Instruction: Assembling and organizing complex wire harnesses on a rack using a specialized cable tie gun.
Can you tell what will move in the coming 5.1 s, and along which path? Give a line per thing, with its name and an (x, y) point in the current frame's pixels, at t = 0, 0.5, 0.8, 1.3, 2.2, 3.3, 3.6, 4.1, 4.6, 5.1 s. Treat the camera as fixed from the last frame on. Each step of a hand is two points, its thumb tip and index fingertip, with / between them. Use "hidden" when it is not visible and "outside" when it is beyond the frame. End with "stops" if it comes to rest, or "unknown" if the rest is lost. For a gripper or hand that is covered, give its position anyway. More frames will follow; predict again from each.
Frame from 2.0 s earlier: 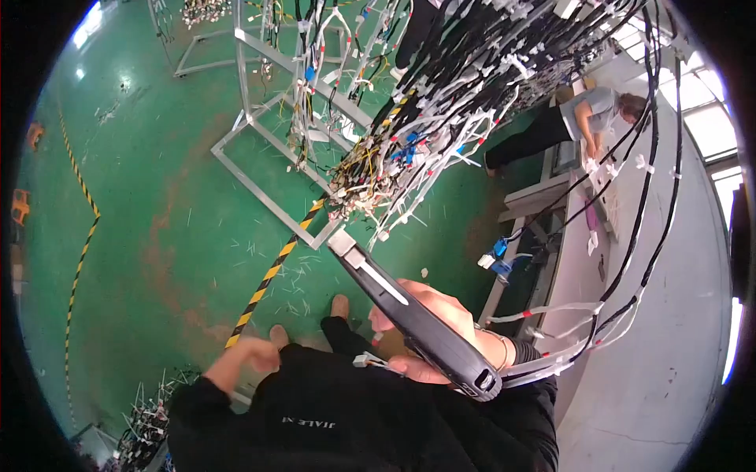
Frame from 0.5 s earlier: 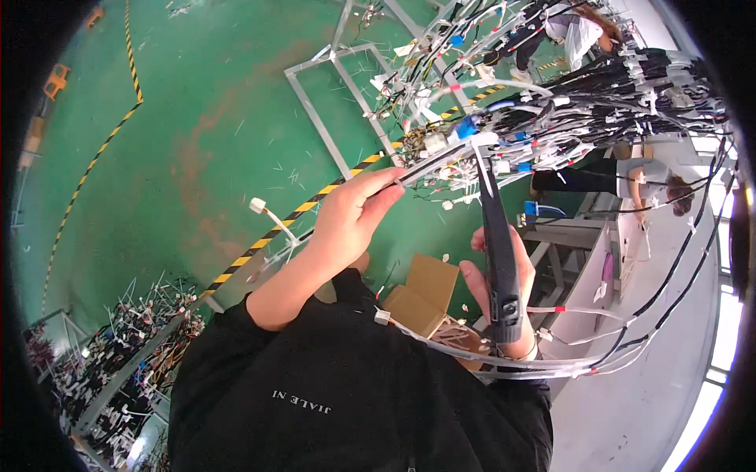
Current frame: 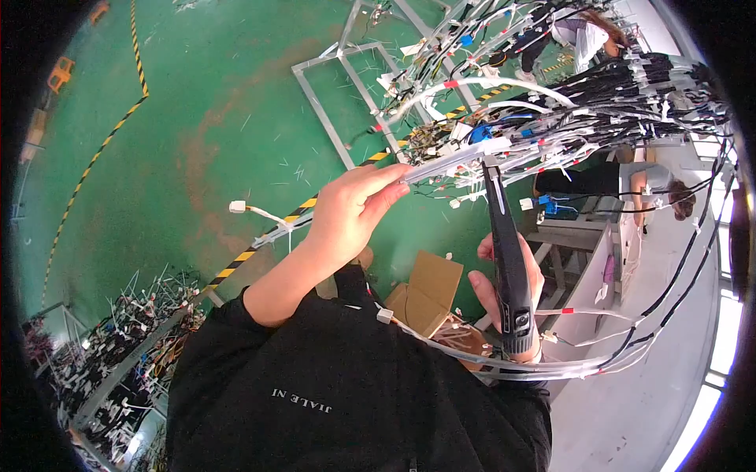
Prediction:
black cable tie gun: (509, 262) (500, 263) (403, 254) (408, 267) (393, 286) (408, 277) (400, 245) (365, 243) (555, 318) (613, 331)
black and white wire harness: (514, 139) (505, 144) (474, 183) (452, 155) (433, 115) (452, 100) (486, 159) (547, 253) hidden hidden
bundle of wire harnesses: (638, 333) (638, 331) (611, 319) (608, 336) (621, 342) (626, 333) (597, 267) (626, 236) (644, 306) (655, 319)
left hand: (398, 189)/(403, 167) (391, 191)/(402, 173) (311, 222)/(319, 200) (295, 263)/(303, 266) (303, 236)/(308, 222) (304, 247)/(318, 216) (264, 274)/(277, 268) (349, 306)/(358, 296) (439, 178)/(450, 173) (519, 175)/(512, 161)
right hand: (471, 272)/(488, 244) (454, 274)/(476, 255) (372, 278)/(376, 243) (396, 260)/(400, 241) (376, 307)/(377, 277) (381, 291)/(394, 276) (379, 260)/(383, 243) (367, 289)/(334, 261) (497, 337)/(538, 305) (571, 353)/(598, 317)

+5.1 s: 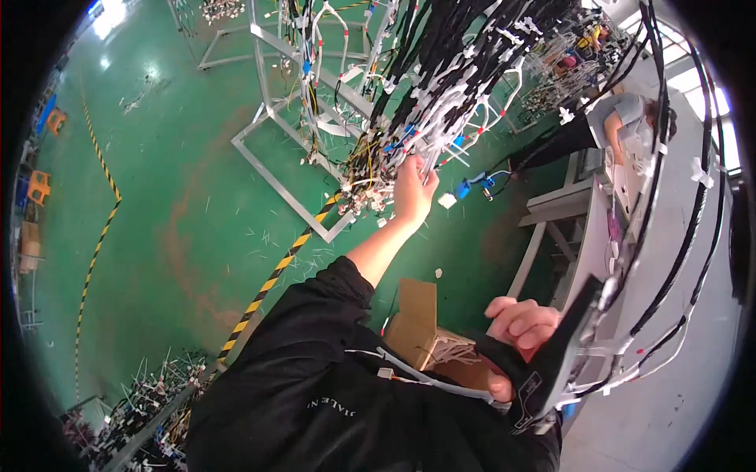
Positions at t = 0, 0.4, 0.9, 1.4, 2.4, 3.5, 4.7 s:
black cable tie gun: (555, 356) (470, 285) (407, 315) (391, 327) (282, 366) (290, 315) (451, 363)
black and white wire harness: (446, 130) (407, 149) (365, 177) (333, 200) (239, 194) (360, 224) hidden
bundle of wire harnesses: (632, 319) (602, 284) (567, 295) (550, 304) (442, 411) (484, 280) (609, 275)
left hand: (432, 175)/(419, 163) (331, 243)/(349, 228) (296, 264)/(302, 241) (273, 255)/(301, 261) (216, 331)/(227, 328) (212, 373)/(218, 367) (423, 174)/(416, 167)
right hand: (479, 400)/(524, 342) (432, 317)/(445, 276) (378, 337)/(384, 299) (356, 348)/(371, 320) (280, 382)/(271, 358) (283, 332)/(272, 308) (412, 385)/(423, 340)

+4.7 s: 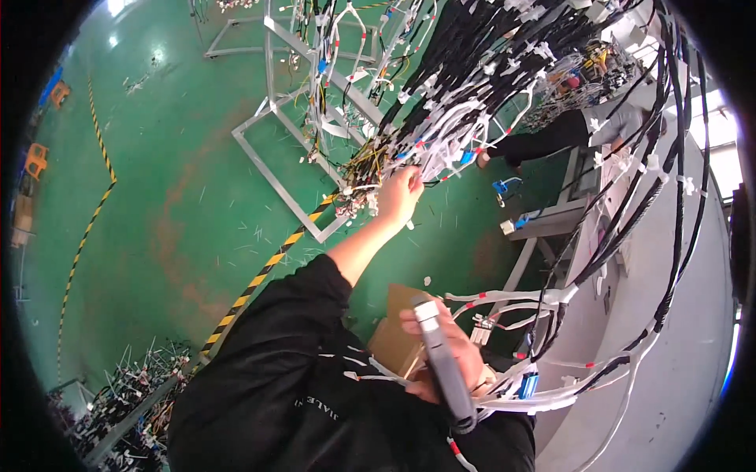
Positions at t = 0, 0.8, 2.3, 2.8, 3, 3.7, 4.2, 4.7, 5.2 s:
black cable tie gun: (445, 366) (400, 326) (276, 319) (275, 342) (278, 348) (284, 356) (285, 354) (290, 353) (251, 298)
black and white wire harness: (449, 142) (348, 188) (292, 207) (223, 182) (210, 163) (223, 168) (226, 162) (233, 162) (436, 306)
bundle of wire harnesses: (597, 289) (569, 322) (445, 383) (437, 378) (435, 385) (450, 389) (470, 377) (472, 336) (423, 299)
left hand: (421, 183)/(414, 176) (257, 295)/(277, 258) (226, 330)/(252, 335) (197, 318)/(206, 316) (197, 319)/(199, 312) (206, 318)/(199, 308) (206, 320)/(198, 309) (188, 313)/(193, 293) (282, 372)/(301, 363)
right hand: (407, 387)/(420, 344) (362, 348)/(369, 307) (255, 348)/(245, 291) (267, 360)/(257, 334) (271, 371)/(257, 344) (276, 369)/(266, 346) (266, 366)/(271, 348) (281, 369)/(266, 345) (230, 313)/(224, 278)

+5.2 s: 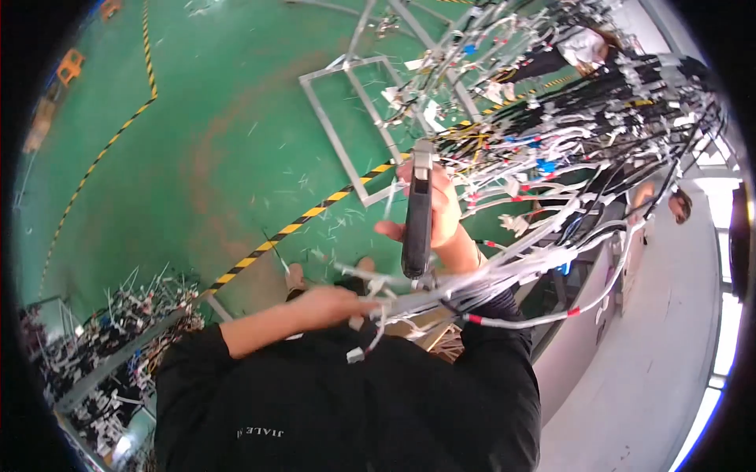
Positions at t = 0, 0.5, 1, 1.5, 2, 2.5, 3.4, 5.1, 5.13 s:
black cable tie gun: (418, 215) (593, 329) (570, 272) (548, 247) (544, 247) (511, 260) (468, 257) (512, 304) (513, 305)
black and white wire harness: hidden hidden (527, 148) (536, 140) (543, 144) (531, 170) (489, 51) hidden hidden
bundle of wire harnesses: (585, 230) (649, 272) (655, 279) (651, 271) (657, 271) (645, 251) (653, 261) (639, 254) (638, 255)
left hand: (352, 313)/(380, 305) (451, 186)/(459, 183) (498, 184)/(494, 180) (453, 194)/(453, 179) (446, 194)/(449, 178) (418, 210)/(430, 216) (375, 214)/(376, 217) (348, 236)/(349, 236) (371, 218)/(372, 217)
right hand: (374, 228)/(399, 189) (538, 346)/(577, 306) (549, 293)/(554, 259) (520, 260)/(535, 232) (514, 264)/(528, 236) (480, 281)/(485, 249) (441, 283)/(445, 253) (515, 333)/(497, 302) (516, 332)/(499, 301)

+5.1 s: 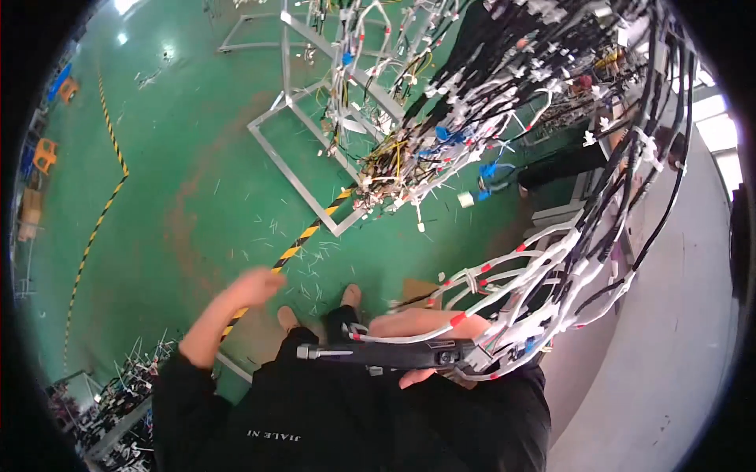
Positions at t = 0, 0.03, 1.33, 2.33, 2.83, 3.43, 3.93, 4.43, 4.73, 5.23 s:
black cable tie gun: (396, 354) (401, 352) (455, 314) (404, 273) (412, 260) (424, 268) (434, 262) (330, 276) (330, 274) (336, 315)
black and white wire harness: hidden hidden (395, 121) (332, 131) (336, 116) (365, 123) (372, 140) (353, 223) (396, 150) (265, 119)
bundle of wire harnesses: (591, 254) (592, 254) (599, 250) (588, 231) (600, 192) (607, 206) (602, 214) (508, 272) (519, 280) (539, 283)
left hand: (279, 289)/(282, 287) (291, 269)/(295, 266) (326, 203)/(326, 187) (215, 263)/(232, 256) (257, 244)/(263, 253) (262, 246)/(271, 242) (270, 242)/(283, 238) (208, 321)/(190, 297) (258, 309)/(264, 303) (241, 293)/(251, 290)
right hand: (404, 384)/(372, 354) (409, 381)/(380, 352) (436, 338)/(443, 288) (374, 298)/(374, 250) (380, 295)/(380, 246) (392, 303)/(386, 255) (393, 299)/(403, 265) (320, 325)/(300, 279) (319, 304)/(304, 265) (328, 344)/(309, 312)

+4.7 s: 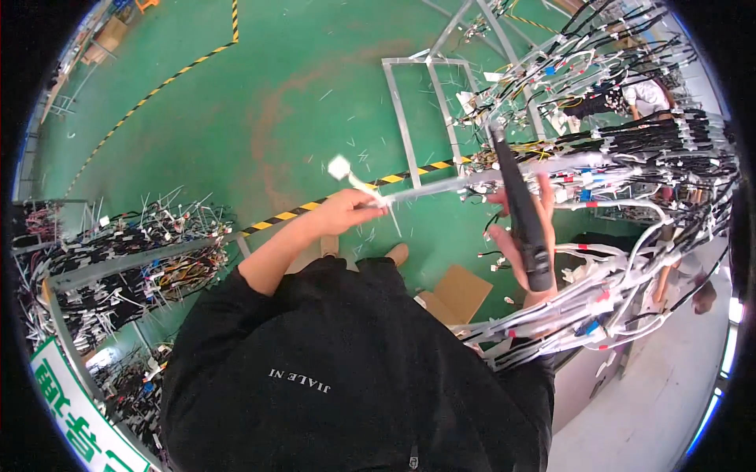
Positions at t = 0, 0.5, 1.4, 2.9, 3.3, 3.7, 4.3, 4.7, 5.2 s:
black cable tie gun: (522, 212) (498, 248) (487, 250) (438, 220) (445, 223) (449, 234) (458, 200) (464, 173) (471, 142)
black and white wire harness: (573, 162) (549, 85) (558, 100) hidden hidden hidden hidden hidden hidden
bundle of wire harnesses: (644, 271) (650, 279) (646, 282) (627, 222) (641, 219) (635, 208) (639, 147) (654, 116) outside
left hand: (379, 211)/(384, 210) (420, 184)/(423, 188) (427, 188)/(425, 177) (652, 164)/(655, 155) (659, 155)/(663, 160) (656, 169)/(659, 162) unknown
right hand: (496, 230)/(501, 195) (471, 269)/(474, 233) (464, 264)/(476, 250) (425, 241)/(427, 229) (430, 239)/(432, 229) (438, 249)/(440, 236) (440, 210)/(449, 189) (482, 181)/(488, 161) (466, 154)/(466, 148)

